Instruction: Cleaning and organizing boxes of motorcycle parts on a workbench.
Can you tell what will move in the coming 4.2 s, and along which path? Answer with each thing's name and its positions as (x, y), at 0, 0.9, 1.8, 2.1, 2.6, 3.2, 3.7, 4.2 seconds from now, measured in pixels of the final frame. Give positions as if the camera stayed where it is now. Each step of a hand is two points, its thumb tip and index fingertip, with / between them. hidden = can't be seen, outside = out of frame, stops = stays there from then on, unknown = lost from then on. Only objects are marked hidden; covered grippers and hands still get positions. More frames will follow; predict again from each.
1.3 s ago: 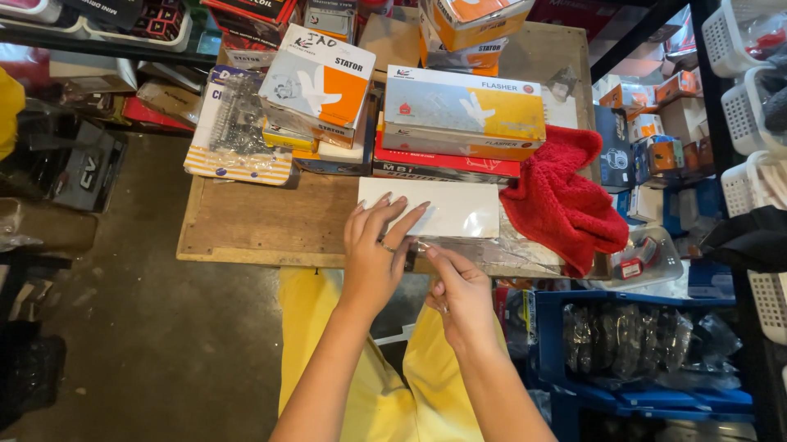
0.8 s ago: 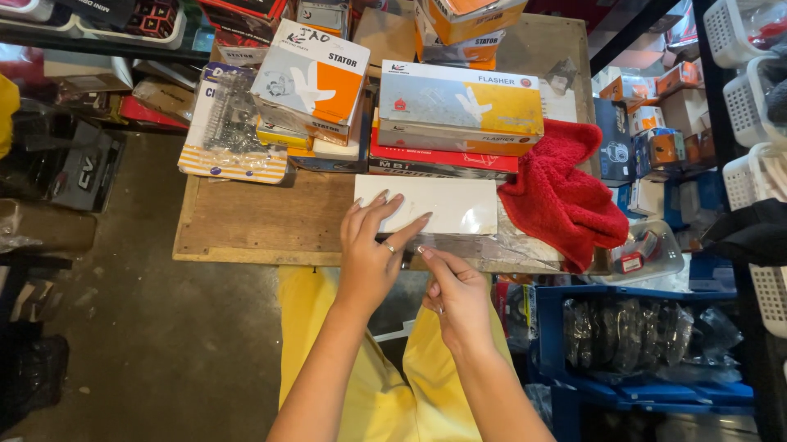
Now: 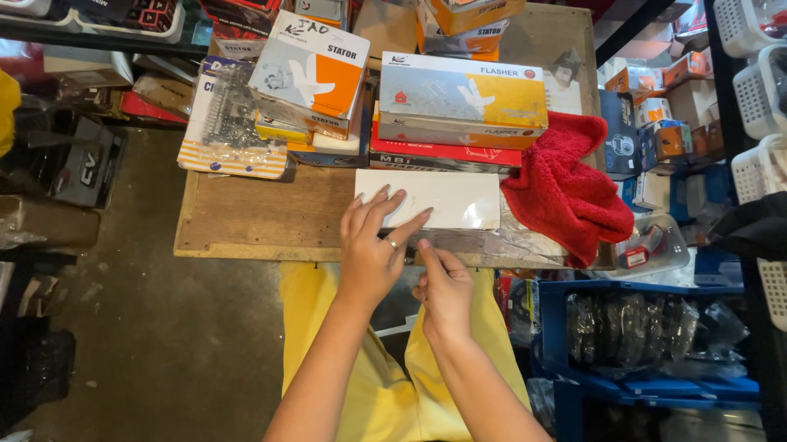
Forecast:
left hand: (412, 225)/(430, 214) (427, 231)/(426, 219) (431, 237)/(445, 229) (427, 234)/(446, 226) (428, 231)/(446, 221) stops
right hand: (422, 240)/(420, 253) (421, 240)/(417, 247) outside outside outside outside outside outside

